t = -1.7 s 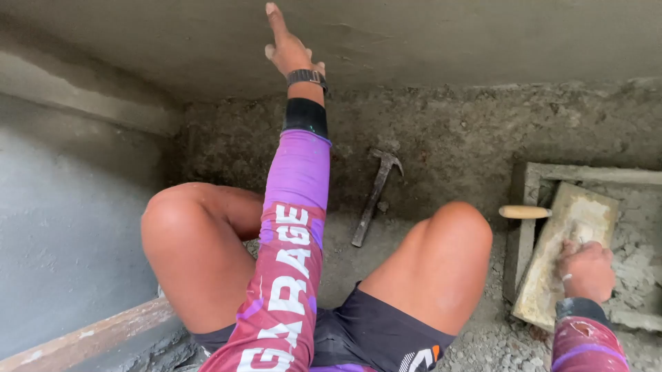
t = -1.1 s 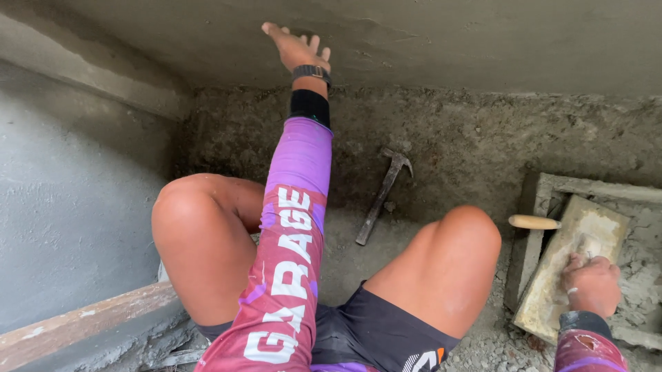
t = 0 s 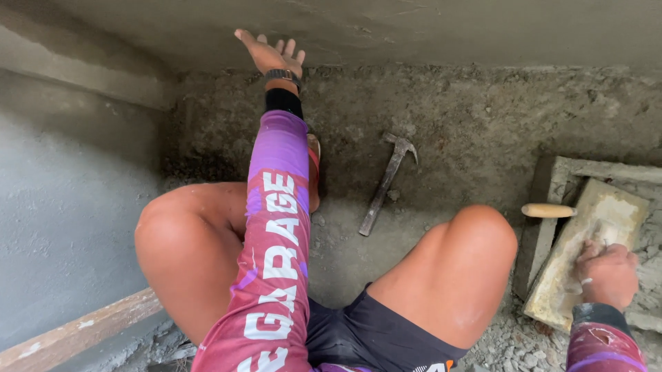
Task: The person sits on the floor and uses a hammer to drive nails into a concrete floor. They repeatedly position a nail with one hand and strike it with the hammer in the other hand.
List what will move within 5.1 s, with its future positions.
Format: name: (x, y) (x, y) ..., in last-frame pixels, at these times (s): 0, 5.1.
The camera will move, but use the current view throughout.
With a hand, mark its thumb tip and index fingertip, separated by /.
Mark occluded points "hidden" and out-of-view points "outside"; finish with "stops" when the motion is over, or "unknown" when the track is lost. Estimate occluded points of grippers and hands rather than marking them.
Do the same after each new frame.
left hand: (237, 39)/(260, 39) outside
right hand: (590, 241)/(601, 263) (605, 239)/(611, 251)

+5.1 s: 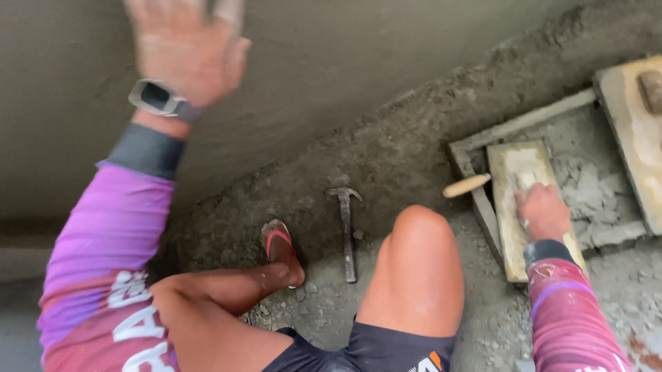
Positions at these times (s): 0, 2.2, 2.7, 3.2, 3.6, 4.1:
metal claw hammer: (346, 225) (346, 225) (346, 225) (343, 218) (351, 197) (375, 199)
right hand: (517, 192)/(534, 199) (522, 188)/(535, 193) (521, 185)/(533, 192) (516, 180)/(533, 191) (513, 181)/(532, 191) (510, 179)/(527, 191)

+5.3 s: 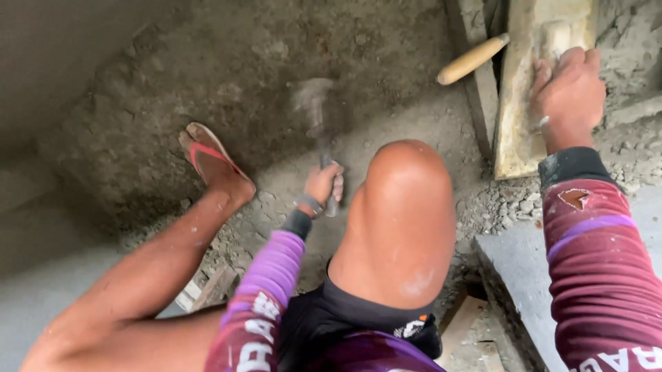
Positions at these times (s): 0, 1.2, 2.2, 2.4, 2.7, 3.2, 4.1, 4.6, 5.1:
metal claw hammer: (320, 134) (299, 129) (317, 141) (305, 136) (283, 139) (278, 118) (308, 116) (306, 123) (313, 106)
left hand: (342, 169)/(336, 176) (300, 156)/(301, 148) (319, 164)/(314, 174) (327, 152)/(321, 163) (280, 151)/(273, 144) (256, 139)/(246, 135) (282, 114)/(275, 101) (283, 116)/(289, 101) (288, 101)/(284, 90)
right hand: (540, 56)/(559, 76) (543, 58)/(561, 76) (543, 60)/(554, 81) (539, 64)/(555, 82) (554, 51)/(565, 74) (566, 73)/(556, 99) (362, 74)/(360, 73) stops

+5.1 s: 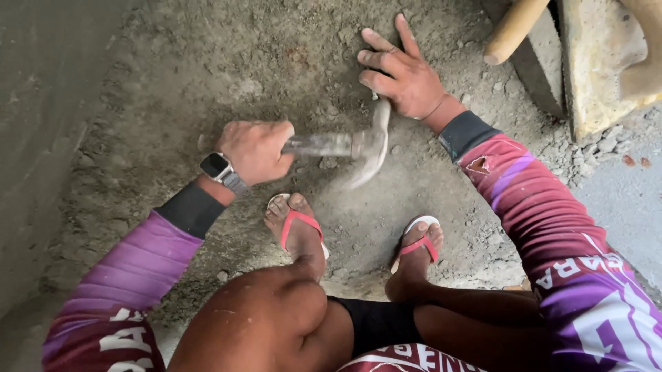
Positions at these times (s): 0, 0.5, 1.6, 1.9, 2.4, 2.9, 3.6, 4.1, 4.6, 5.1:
metal claw hammer: (321, 145) (308, 132) (253, 60) (250, 60) (251, 56) (251, 55) (251, 55) stops
small nail: (375, 95) (444, 39) (422, 9) (424, 7) (425, 5) (432, 7) (431, 3) (431, 2) (431, 2) (434, 6)
left hand: (288, 150)/(278, 140) (299, 148)/(287, 128) (262, 98)/(235, 71) (259, 102)/(231, 68) (260, 102)/(228, 66) (261, 102)/(230, 66) (262, 101)/(229, 66) (262, 99)/(229, 65) (263, 102)/(231, 66) (269, 103)/(234, 69)
right hand: (366, 79)/(365, 76) (433, 43)/(422, 41) (413, 16)/(402, 19) (417, 11)/(403, 17) (417, 12)/(406, 13) (421, 14)/(410, 18) (423, 11)/(408, 15) (421, 12)/(409, 17) (424, 12)/(410, 19) (421, 15)/(407, 14)

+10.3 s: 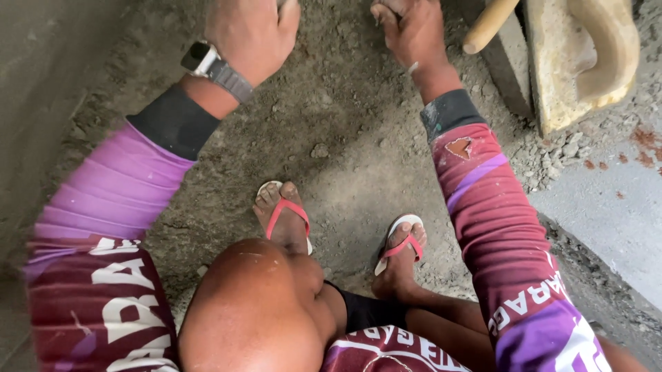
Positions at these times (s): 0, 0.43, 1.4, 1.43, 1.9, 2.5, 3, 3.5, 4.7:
metal claw hammer: hidden (298, 1) (276, 16) (276, 17) (266, 24) (276, 16) (262, 13) (262, 15) (293, 18)
small nail: hidden outside hidden hidden hidden (358, 1) (355, 2) (334, 121) (367, 34)
left hand: outside/(267, 18) (285, 16)/outside (242, 13)/(231, 24) (248, 19)/(239, 25) (272, 35)/outside (269, 46)/outside (266, 38)/outside (259, 53)/(242, 13) (281, 43)/outside
right hand: (381, 1)/(381, 13) (377, 5)/(386, 25) unknown

